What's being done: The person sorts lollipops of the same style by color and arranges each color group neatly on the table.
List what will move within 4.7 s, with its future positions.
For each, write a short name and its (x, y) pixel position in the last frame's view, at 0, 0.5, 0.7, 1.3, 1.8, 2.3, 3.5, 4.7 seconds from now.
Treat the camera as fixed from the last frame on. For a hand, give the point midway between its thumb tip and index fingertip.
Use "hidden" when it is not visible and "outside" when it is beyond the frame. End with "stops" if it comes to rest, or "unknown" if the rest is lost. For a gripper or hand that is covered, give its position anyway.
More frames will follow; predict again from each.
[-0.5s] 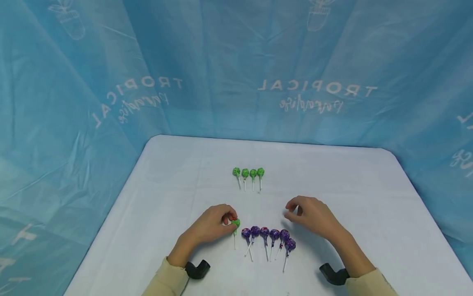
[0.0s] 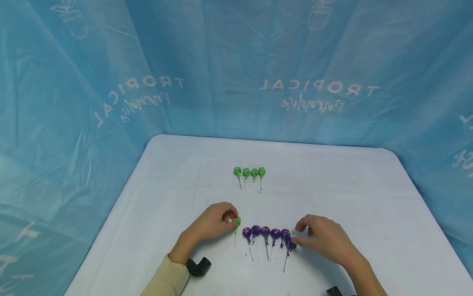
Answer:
green lollipop: (236, 224) (237, 222) (236, 221) (234, 216) (230, 207) (230, 196) (229, 176) (229, 174)
left hand: (237, 222) (237, 220) (238, 220) (235, 213) (231, 204) (230, 193) (230, 173) (226, 169)
right hand: (295, 237) (293, 246) stops

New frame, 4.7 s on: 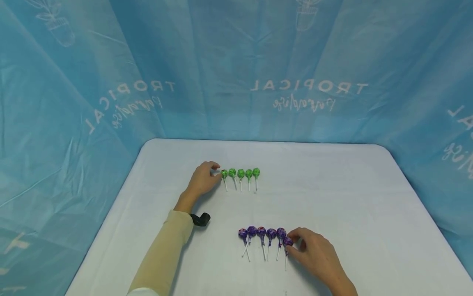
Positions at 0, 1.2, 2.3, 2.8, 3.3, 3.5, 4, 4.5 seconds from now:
purple lollipop: (287, 245) (288, 245) (288, 243) (289, 244) (293, 233) (291, 224) (279, 208) (268, 196)
left hand: (221, 171) (226, 200) (242, 228) (244, 233) stops
right hand: (288, 245) (288, 243) (289, 243) (291, 242) (294, 232) (291, 223) (280, 208) (269, 195)

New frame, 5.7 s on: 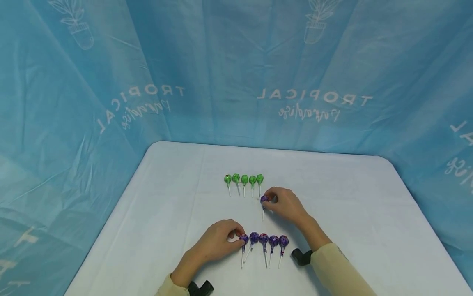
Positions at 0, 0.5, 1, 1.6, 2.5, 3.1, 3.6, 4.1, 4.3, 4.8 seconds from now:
purple lollipop: (244, 242) (244, 242) (244, 242) (244, 242) (242, 241) (241, 236) (243, 229) (248, 217) (250, 215) (254, 207)
left hand: (245, 239) (245, 239) (245, 239) (245, 239) (242, 237) (242, 233) (243, 226) (248, 214) (250, 211) (254, 204)
right hand: (265, 201) (265, 201) (265, 201) (266, 198) (271, 199) (276, 208) (281, 220) (282, 230) (281, 234) (282, 241)

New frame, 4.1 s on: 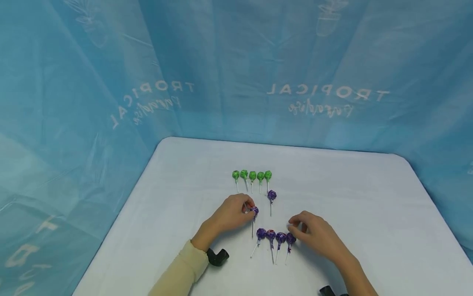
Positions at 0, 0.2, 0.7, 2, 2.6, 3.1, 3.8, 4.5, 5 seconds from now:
purple lollipop: (255, 214) (257, 211) (262, 204) (264, 197) stops
purple lollipop: (290, 241) (290, 241) (290, 241) (292, 241) (291, 241) (291, 240) (291, 240) (293, 236) (293, 226)
left hand: (255, 211) (258, 208) (262, 201) (263, 195) (261, 194) (262, 206) (264, 225) (264, 234) (264, 234)
right hand: (289, 228) (289, 232) (289, 239) (292, 240) (292, 239) (292, 239) (292, 238) (294, 234) (294, 225)

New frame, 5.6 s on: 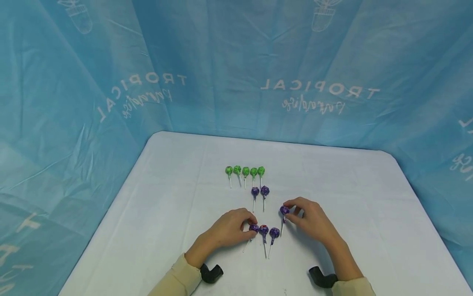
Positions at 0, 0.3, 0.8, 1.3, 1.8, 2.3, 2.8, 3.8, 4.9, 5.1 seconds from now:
purple lollipop: (284, 214) (283, 210) (281, 204) (279, 202) (277, 196) (275, 196) stops
right hand: (286, 212) (285, 208) (282, 202) (280, 200) (279, 194) stops

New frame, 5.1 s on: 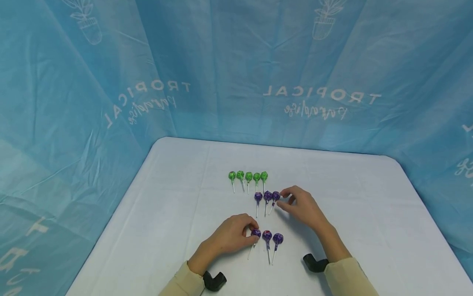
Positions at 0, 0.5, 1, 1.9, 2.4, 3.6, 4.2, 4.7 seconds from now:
purple lollipop: (256, 236) (255, 236) (255, 236) (254, 233) (249, 224) (248, 203) (247, 199) (247, 198)
left hand: (259, 235) (259, 234) (259, 234) (257, 231) (253, 222) (251, 201) (250, 198) (249, 197)
right hand: (280, 200) (279, 209) (277, 223) (277, 239) stops

